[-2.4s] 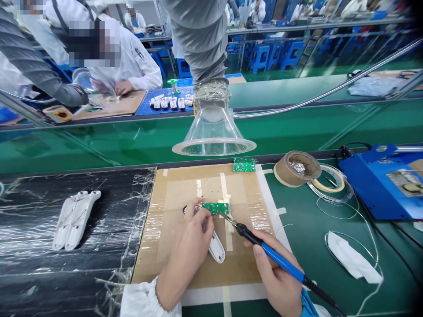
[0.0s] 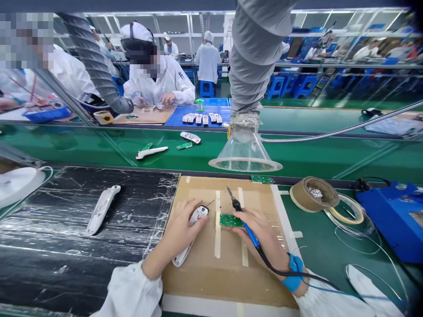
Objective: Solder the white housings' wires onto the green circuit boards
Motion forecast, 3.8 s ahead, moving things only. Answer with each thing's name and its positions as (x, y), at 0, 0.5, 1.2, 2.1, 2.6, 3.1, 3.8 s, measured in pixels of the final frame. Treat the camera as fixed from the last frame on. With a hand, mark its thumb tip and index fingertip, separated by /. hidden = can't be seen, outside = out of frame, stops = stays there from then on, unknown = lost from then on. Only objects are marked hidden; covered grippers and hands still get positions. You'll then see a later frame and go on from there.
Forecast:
blue soldering iron: (249, 230) (254, 227) (265, 234) (274, 248) stops
white housing with wires: (190, 236) (208, 263) (197, 247) (199, 236) stops
left hand: (202, 214)/(204, 203) (223, 224)/(225, 234) (215, 214)/(215, 223) (216, 212)/(213, 220) stops
right hand: (237, 225)/(232, 214) (234, 220)/(235, 211) (252, 229)/(247, 210) (257, 240)/(255, 232) stops

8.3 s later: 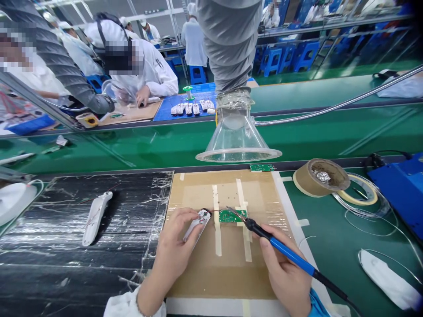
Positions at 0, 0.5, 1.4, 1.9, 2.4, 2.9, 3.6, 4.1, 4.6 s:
white housing with wires: (193, 233) (195, 233) (191, 252) (190, 253) (191, 253) (190, 254) hidden hidden hidden
left hand: (197, 223)/(199, 220) (200, 217)/(204, 221) (212, 212)/(214, 220) stops

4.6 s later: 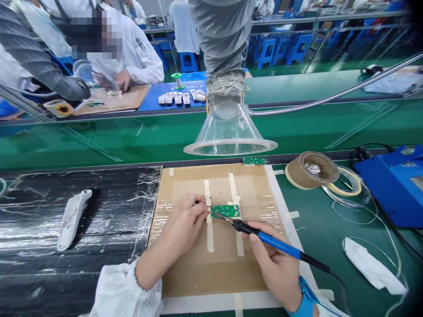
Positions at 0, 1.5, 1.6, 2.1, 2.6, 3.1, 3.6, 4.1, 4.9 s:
blue soldering iron: (270, 240) (268, 239) (268, 239) (272, 240) (273, 240) (274, 241) (237, 263) (219, 268) (226, 250)
white housing with wires: hidden (176, 252) (175, 253) (175, 253) (176, 253) (181, 241) (195, 247) (199, 255) (199, 250)
left hand: (204, 209)/(207, 219) (205, 207)/(204, 217) (205, 207)/(204, 217) (205, 207)/(205, 217) (205, 208)/(204, 217) (194, 211)/(200, 210) (187, 248)/(192, 222) (193, 252)/(198, 227) (197, 235)/(208, 232)
right hand: (251, 233)/(247, 225) (249, 231)/(244, 223) (249, 231)/(244, 222) (252, 232)/(248, 223) (253, 232)/(250, 222) (255, 233)/(251, 223) (226, 256)/(217, 253) (207, 267)/(196, 261) (213, 247)/(206, 240)

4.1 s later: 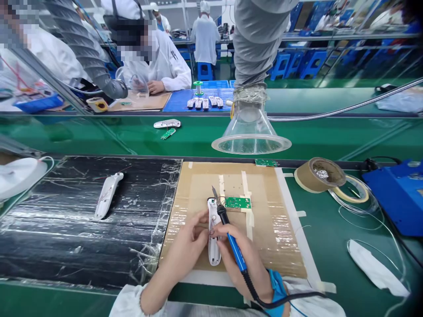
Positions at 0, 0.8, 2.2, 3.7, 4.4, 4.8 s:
blue soldering iron: (233, 242) (239, 229) (243, 223) (296, 241) stops
white housing with wires: (214, 232) (215, 228) (221, 233) (239, 231) stops
left hand: (209, 230)/(213, 212) (212, 217)/(222, 217) (219, 216)/(226, 221) (232, 210)/(237, 212) stops
right hand: (222, 242)/(214, 234) (227, 227)/(223, 218) (236, 217)/(229, 215) (277, 233)/(274, 224) stops

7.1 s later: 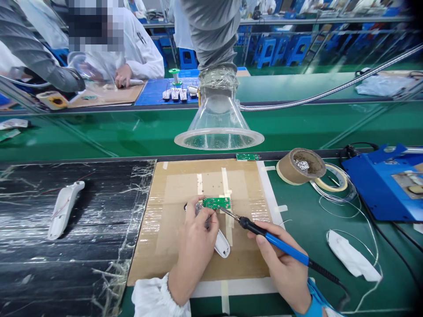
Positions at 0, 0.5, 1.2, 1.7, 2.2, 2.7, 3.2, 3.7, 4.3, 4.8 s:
blue soldering iron: (278, 241) (350, 230) (313, 230) (277, 248) (269, 253) (266, 255) (266, 255) (265, 255) (266, 255) (272, 253)
right hand: (257, 235)/(254, 225) (322, 212)/(328, 200) (292, 217)/(293, 204) (256, 240)/(254, 224) (251, 245)/(246, 232) (249, 247)/(243, 233) (249, 247)/(244, 234) (249, 246)/(242, 233) (249, 246)/(244, 234) (254, 244)/(251, 230)

